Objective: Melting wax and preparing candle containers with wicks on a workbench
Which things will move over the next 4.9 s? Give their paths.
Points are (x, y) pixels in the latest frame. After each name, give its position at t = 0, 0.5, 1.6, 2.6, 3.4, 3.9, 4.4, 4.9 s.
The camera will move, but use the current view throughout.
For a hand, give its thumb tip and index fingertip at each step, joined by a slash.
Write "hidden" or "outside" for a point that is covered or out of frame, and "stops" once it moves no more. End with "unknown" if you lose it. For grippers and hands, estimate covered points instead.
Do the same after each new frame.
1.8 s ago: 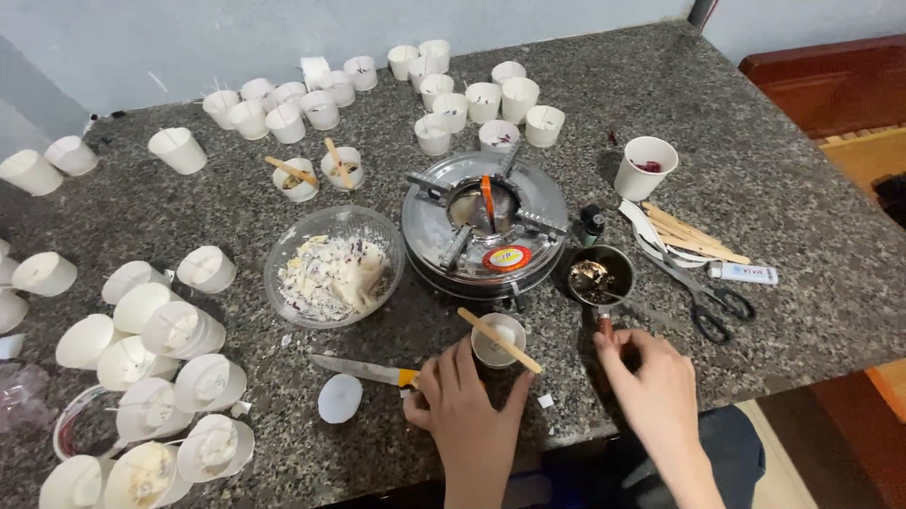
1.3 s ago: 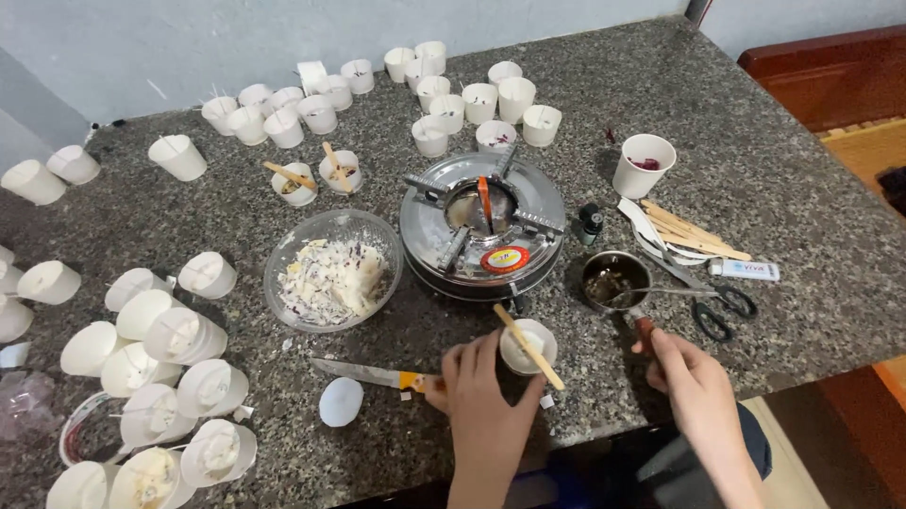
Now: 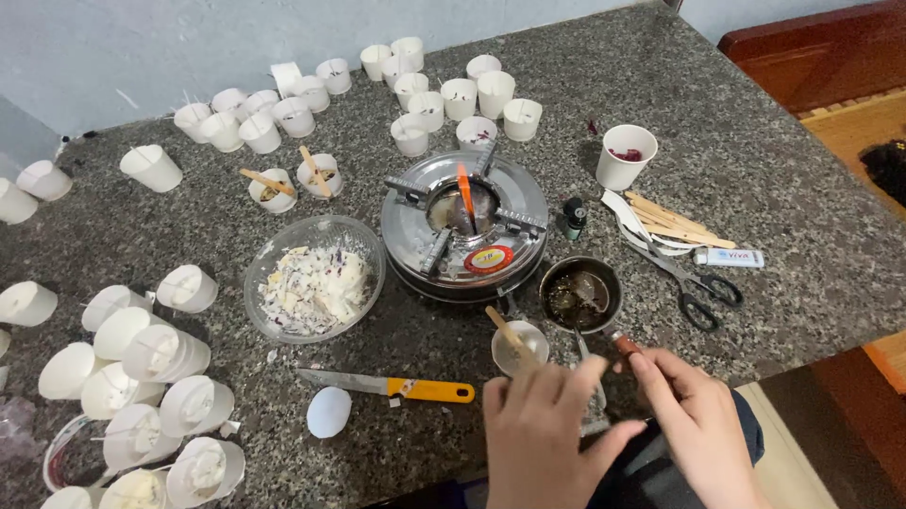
small metal pot with wooden handle: (580, 297) (563, 311) (546, 314) (543, 315) (539, 318) (579, 303) (595, 286) (587, 261)
metal spoon: (582, 341) (539, 344) (520, 355) (520, 354) (515, 355) (560, 332) (569, 316) (564, 289)
left hand: (640, 418)/(594, 369) (533, 387)/(533, 360) (514, 399)/(512, 374) (517, 400)/(513, 372) (513, 400)/(512, 377) (566, 395)/(546, 345) (512, 383)/(505, 347) (481, 378)/(486, 356)
right hand: (637, 363)/(624, 380) (615, 378)/(605, 364) (598, 395)/(597, 365) (599, 397)/(595, 365) (595, 394)/(591, 363) (636, 359)/(606, 366) (643, 333)/(614, 350) (610, 320)/(620, 303)

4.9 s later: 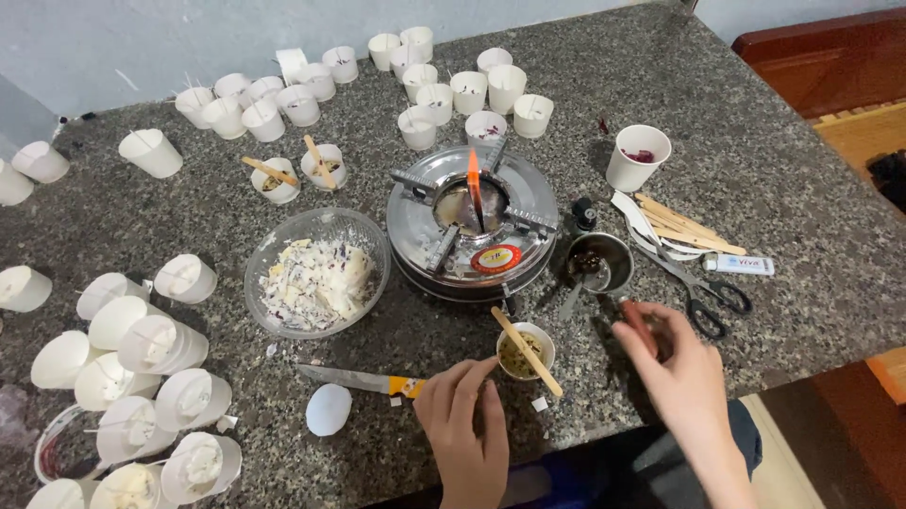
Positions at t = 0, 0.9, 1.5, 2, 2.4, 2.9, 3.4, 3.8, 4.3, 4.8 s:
black-handled scissors: (695, 287) (695, 287) (695, 287) (695, 287) (695, 287) (695, 287) (695, 287) (701, 291) (722, 310) (567, 459)
small dried flower petal: hidden hidden hidden hidden (648, 138) (599, 232) (528, 369) (501, 364) (500, 364) (509, 364)
left hand: (490, 385)/(494, 362) (474, 387)/(485, 376) (473, 388)/(482, 374) (475, 388)/(483, 373) (475, 390)/(482, 374) (489, 382)/(487, 362) (524, 383)/(524, 371) (495, 374)/(494, 368) (495, 374)/(498, 366) (502, 367)/(507, 377)
right hand: (622, 329)/(631, 311) (628, 145)/(660, 160) (638, 144)/(635, 145) (645, 138)/(638, 133) (654, 131)/(647, 127) (606, 210)/(607, 204) (541, 372)/(532, 364) (712, 320)/(723, 295) (731, 339)/(755, 337) (557, 476)/(594, 489)

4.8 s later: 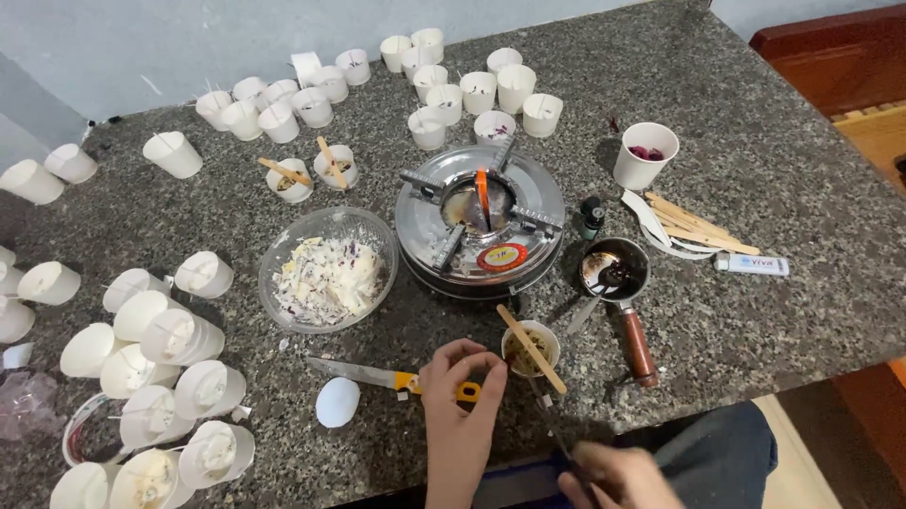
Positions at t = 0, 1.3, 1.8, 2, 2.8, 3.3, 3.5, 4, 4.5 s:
black-handled scissors: (568, 455) (548, 418) stops
right hand: (557, 472)/(594, 486) (546, 440)/(566, 472) (544, 440)/(569, 472) (544, 444)/(567, 477) (544, 447)/(569, 477) (545, 446)/(569, 478) (544, 449)/(568, 479) (540, 446)/(561, 476) (539, 447)/(572, 469)

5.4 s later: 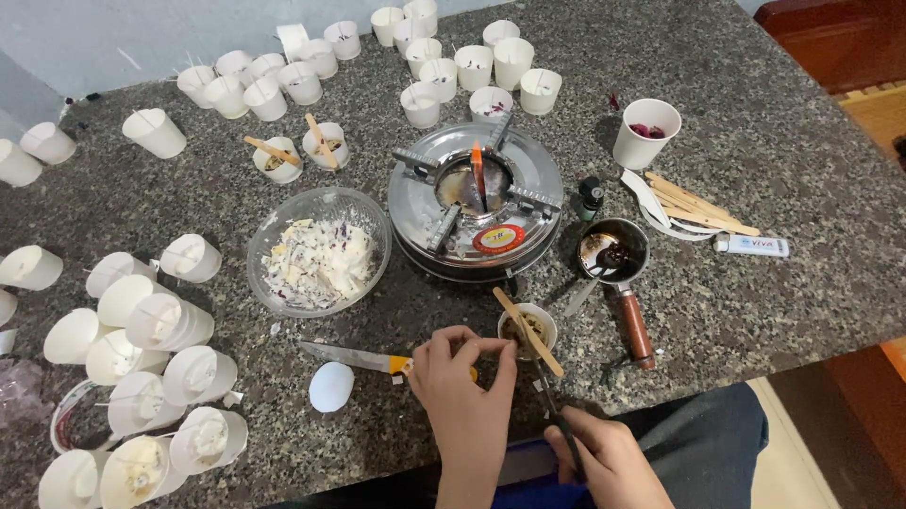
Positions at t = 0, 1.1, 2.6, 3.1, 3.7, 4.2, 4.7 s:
paper candle cup with wooden wick stick: (527, 331) (527, 331) (527, 337) (519, 340) (356, 267) (215, 161) (228, 177)
black-handled scissors: (548, 393) (599, 373) (708, 296) (697, 283) stops
left hand: (512, 346)/(506, 355) (508, 338)/(503, 334) (547, 370)/(505, 320) (538, 366)/(497, 322) (386, 296)/(342, 263) (247, 173)/(201, 159) (258, 182)/(209, 177)
right hand: (545, 422)/(571, 459) (636, 363)/(649, 424) (719, 301)/(742, 279) (686, 306)/(701, 275) (689, 308)/(716, 274) (687, 305)/(726, 268) (679, 306)/(725, 265)

